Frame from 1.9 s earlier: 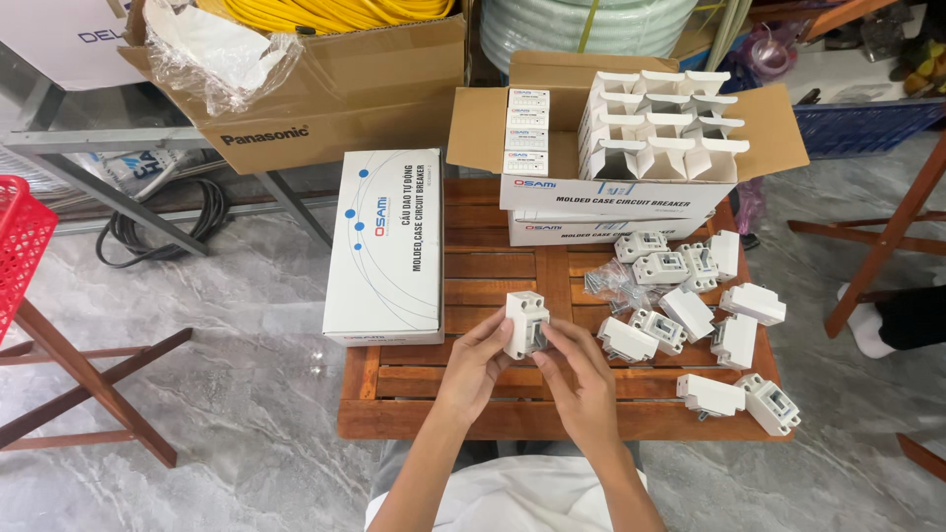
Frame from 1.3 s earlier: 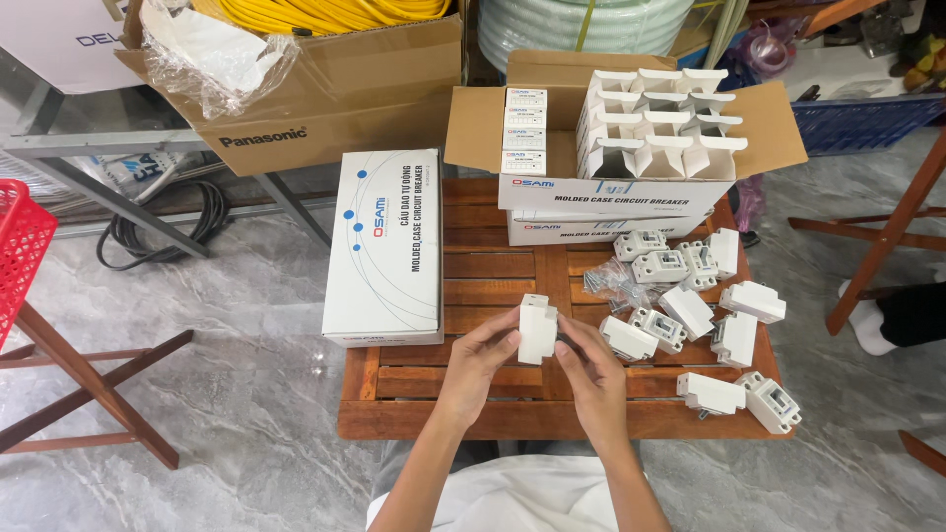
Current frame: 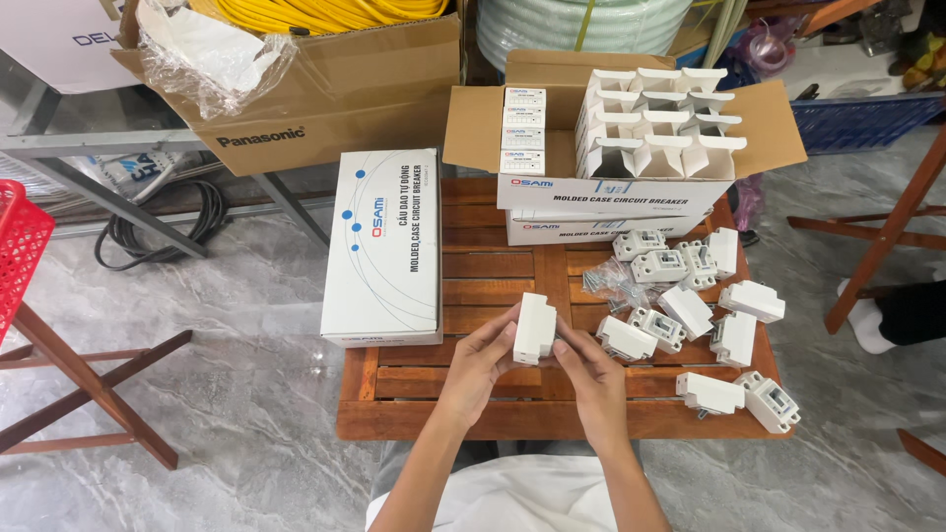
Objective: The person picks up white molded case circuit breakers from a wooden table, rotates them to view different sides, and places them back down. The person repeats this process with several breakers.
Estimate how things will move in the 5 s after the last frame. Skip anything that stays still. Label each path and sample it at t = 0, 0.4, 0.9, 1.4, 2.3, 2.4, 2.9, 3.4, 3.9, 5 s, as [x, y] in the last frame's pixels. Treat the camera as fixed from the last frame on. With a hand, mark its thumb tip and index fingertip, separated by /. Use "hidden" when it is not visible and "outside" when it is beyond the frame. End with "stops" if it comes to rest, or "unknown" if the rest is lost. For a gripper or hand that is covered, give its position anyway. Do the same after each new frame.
left hand: [513, 327]/[524, 305] [525, 335]/[529, 302] [525, 337]/[526, 302] [529, 342]/[534, 320] [530, 344]/[533, 314] [532, 344]/[536, 316] [518, 336]/[524, 306] [518, 332]/[520, 300] [534, 344]/[525, 308] [532, 335]/[542, 311]

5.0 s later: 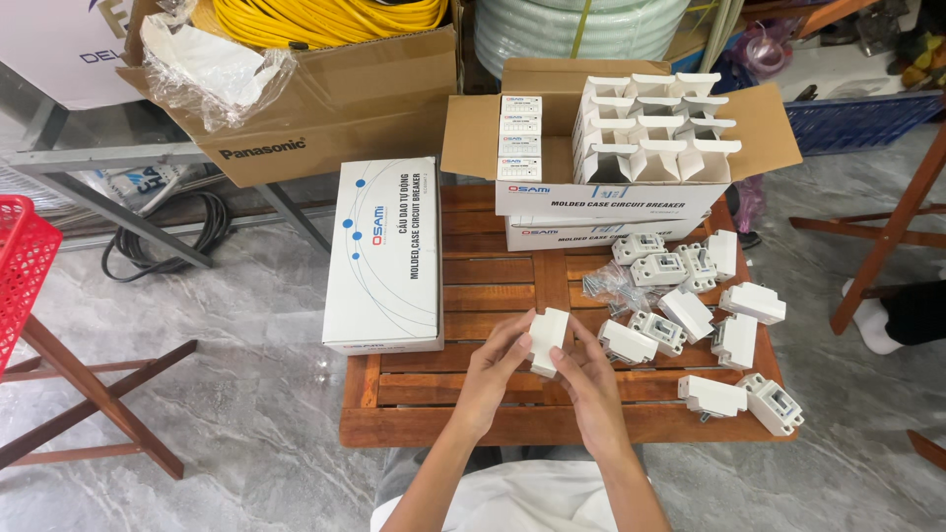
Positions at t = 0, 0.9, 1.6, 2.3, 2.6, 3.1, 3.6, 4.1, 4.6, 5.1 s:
white circuit breaker: [547, 341] [545, 343] [542, 347] [553, 347] [551, 346] [559, 349] [560, 351] [564, 348] [574, 347] [591, 349]
left hand: [529, 339]/[539, 315] [523, 339]/[538, 315] [524, 335]/[535, 323] [545, 358]/[541, 323] [561, 373]/[536, 311] [559, 378]/[550, 322] [556, 378]/[551, 329] [548, 371]/[558, 328] [556, 370]/[564, 329] [571, 327]/[575, 299]
right hand: [555, 352]/[564, 315] [566, 349]/[568, 316] [564, 347]/[546, 349] [570, 343]/[554, 331] [574, 342]/[565, 330] [578, 340]/[564, 332] [580, 343]/[567, 334] [585, 344]/[561, 321] [564, 351]/[572, 323] [596, 342]/[593, 336]

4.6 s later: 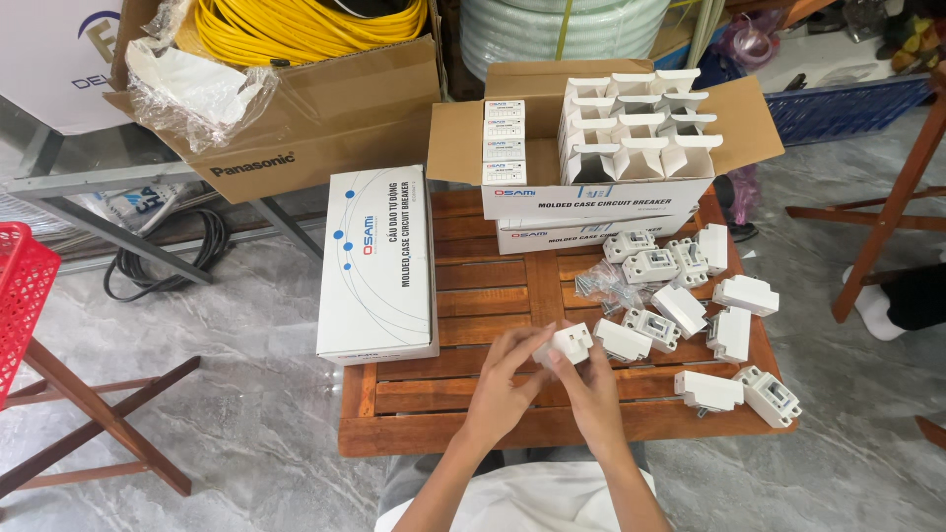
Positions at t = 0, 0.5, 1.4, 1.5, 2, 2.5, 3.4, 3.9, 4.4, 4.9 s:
white circuit breaker: [566, 347] [584, 349] [638, 352] [638, 352] [641, 352] [628, 359] [539, 354] [525, 359] [531, 365] [538, 364]
small white breaker box: [588, 89] [588, 89] [592, 86] [588, 87] [575, 53] [526, 315] [524, 368] [527, 364] [533, 365] [546, 361]
left hand: [549, 372]/[554, 330] [560, 328]/[563, 300] [607, 70]/[587, 94] [605, 76]/[581, 107] [566, 42]/[550, 37] [483, 290]/[497, 254] [555, 387]/[522, 344] [544, 385]/[519, 339] [536, 386]/[521, 360] [532, 385]/[521, 360]
right hand: [556, 352]/[564, 323] [588, 342]/[586, 335] [614, 354]/[639, 321] [616, 352]/[642, 321] [620, 356]/[644, 330] [631, 345]/[631, 328] [531, 370]/[550, 333] [530, 378]/[535, 355] [554, 383]/[563, 357] [588, 343]/[587, 324]

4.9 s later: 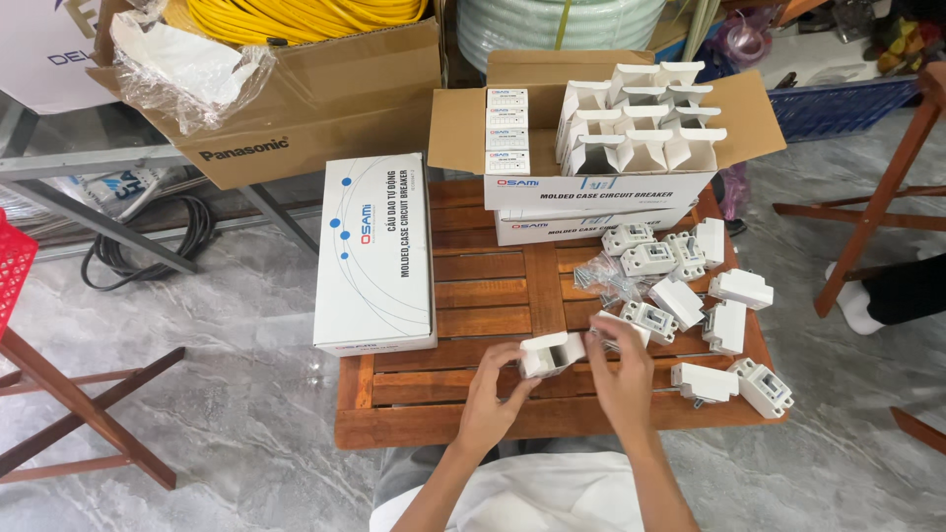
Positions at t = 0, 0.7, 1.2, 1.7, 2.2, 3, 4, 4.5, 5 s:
small white breaker box: [550, 356] [545, 354] [544, 355] [542, 355] [545, 355] [539, 356] [560, 34] [557, 73] [554, 112]
small clear bag of screws: hidden [596, 270] [570, 343] [549, 355] hidden hidden hidden hidden hidden
left hand: [535, 380]/[524, 355] [532, 378]/[523, 351] [531, 378]/[523, 352] [527, 378]/[530, 358] [525, 374]/[531, 367] [528, 370]/[535, 363] [566, 178]/[528, 118] [567, 153]/[523, 114] [571, 149]/[527, 112]
right hand: [591, 337]/[590, 318] [591, 273]/[591, 268] [586, 349]/[580, 337] [557, 371]/[553, 346] [558, 374]/[560, 366] [557, 366]/[550, 356] [559, 39]/[599, 13] [533, 76]/[564, 48] [548, 110]/[553, 97]

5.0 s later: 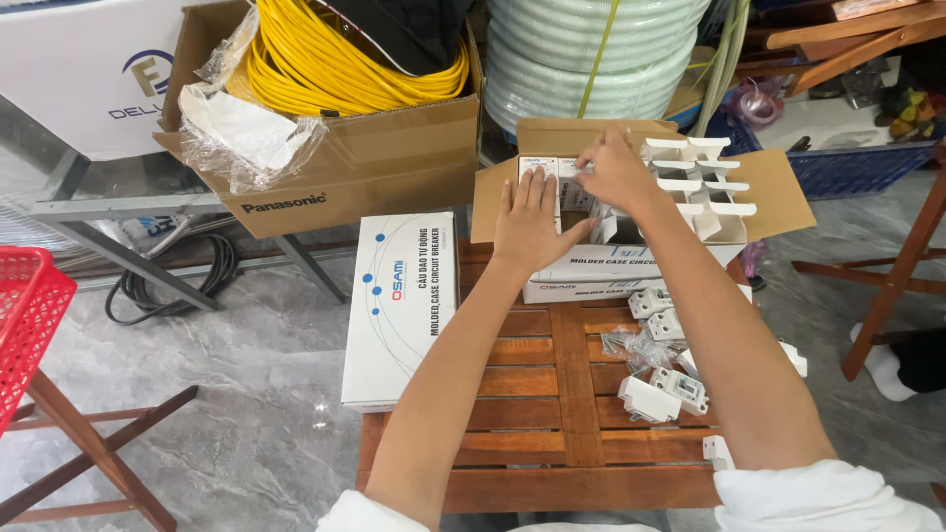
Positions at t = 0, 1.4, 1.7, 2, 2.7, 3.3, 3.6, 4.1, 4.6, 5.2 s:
white circuit breaker: [794, 359] [765, 364] [789, 381] [661, 425] [631, 421] [509, 398] [537, 406] [542, 408] [540, 410] [555, 414]
left hand: [598, 221]/[553, 182] [510, 522]/[514, 491] [560, 512]/[566, 487] [640, 458]/[630, 395] [613, 430]/[617, 391] [489, 414]/[496, 367] [518, 424]/[522, 376] [529, 431]/[528, 378] [524, 421]/[532, 375] [540, 419]/[545, 379]
right hand: [572, 178]/[576, 166] [794, 389]/[783, 347] [778, 402]/[804, 371] [677, 447]/[698, 437] [642, 461]/[660, 429] [518, 433]/[524, 391] [546, 445]/[554, 400] [566, 449]/[562, 410] [554, 443]/[558, 387] [563, 409]/[560, 394]

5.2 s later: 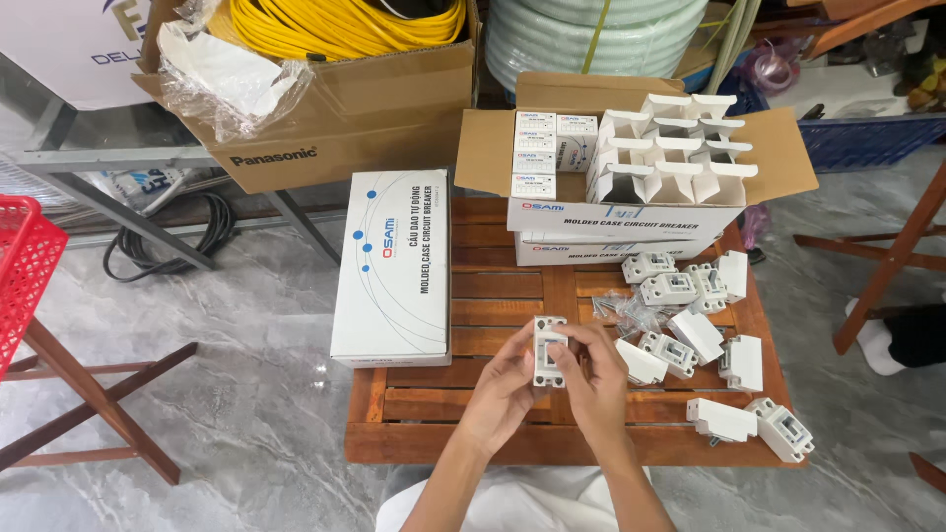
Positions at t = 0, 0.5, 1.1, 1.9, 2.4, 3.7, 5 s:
white circuit breaker: [550, 352] [539, 337] [537, 333] [534, 332] [540, 338] [545, 347] [531, 338]
left hand: [535, 356]/[542, 320] [518, 336]/[532, 330] [520, 340]/[527, 310] [520, 342]/[521, 311] [523, 344]/[527, 317] [524, 346]/[533, 323] [512, 337]/[529, 322]
right hand: [558, 344]/[556, 331] [568, 353]/[552, 327] [561, 356]/[550, 331] [548, 359]/[551, 333] [560, 354]/[565, 324] [573, 345]/[570, 334] [542, 367]/[558, 344]

